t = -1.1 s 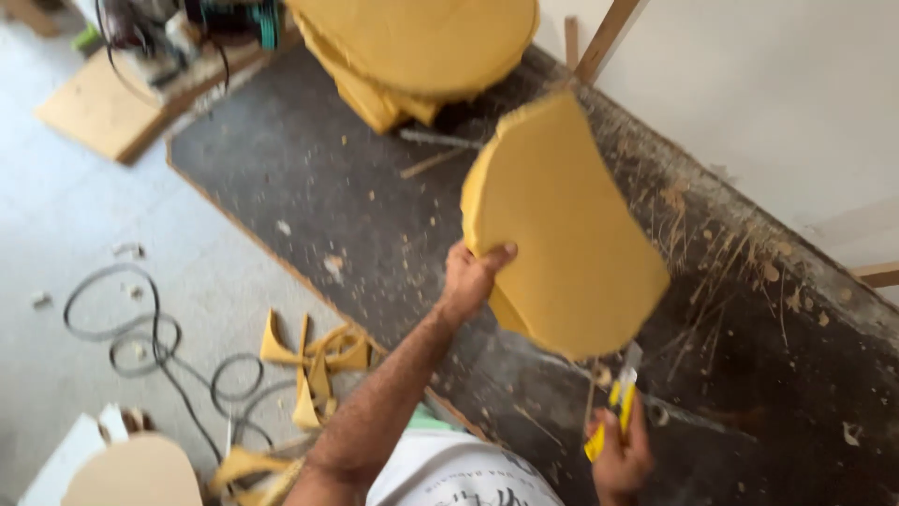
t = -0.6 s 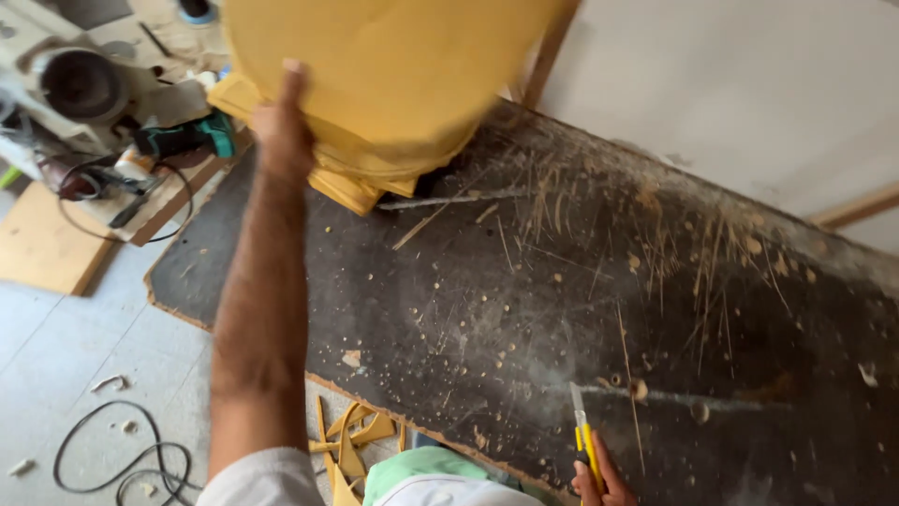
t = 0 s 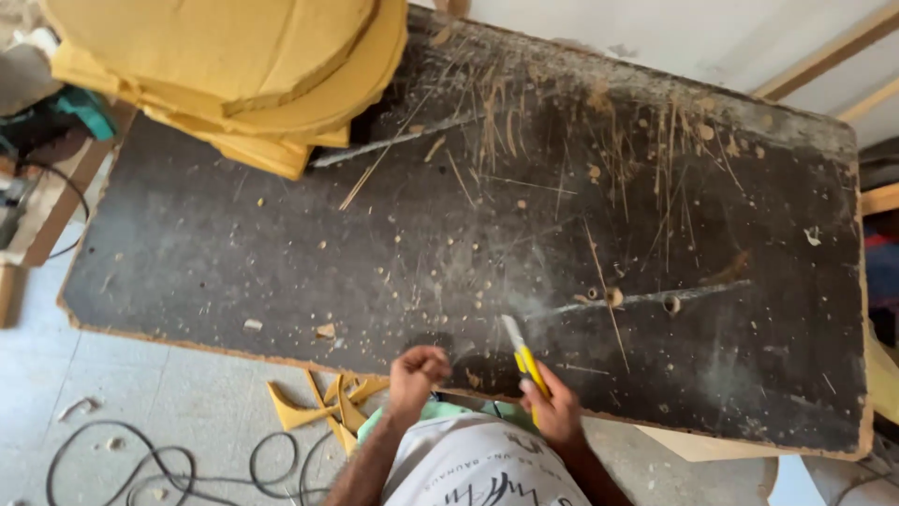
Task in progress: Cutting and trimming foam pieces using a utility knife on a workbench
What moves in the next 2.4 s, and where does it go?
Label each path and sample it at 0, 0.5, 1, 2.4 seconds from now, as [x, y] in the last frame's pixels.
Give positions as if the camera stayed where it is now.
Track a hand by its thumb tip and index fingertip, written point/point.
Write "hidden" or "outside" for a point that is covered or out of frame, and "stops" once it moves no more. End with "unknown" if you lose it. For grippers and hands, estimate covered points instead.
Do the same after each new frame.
yellow utility knife: [527, 364] [530, 358] [576, 398] [598, 308]
rounded yellow foam-covered panel: [218, 35] [218, 35] [218, 35] [308, 193]
stack of yellow foam pieces: [246, 115] [246, 115] [246, 115] [409, 294]
left hand: [437, 355]/[439, 353] [324, 223]/[330, 239] [291, 150]/[279, 142] [333, 347]/[323, 335]
right hand: [528, 384]/[532, 362] [533, 380]/[539, 355] [568, 409]/[574, 396] [587, 333]/[610, 300]

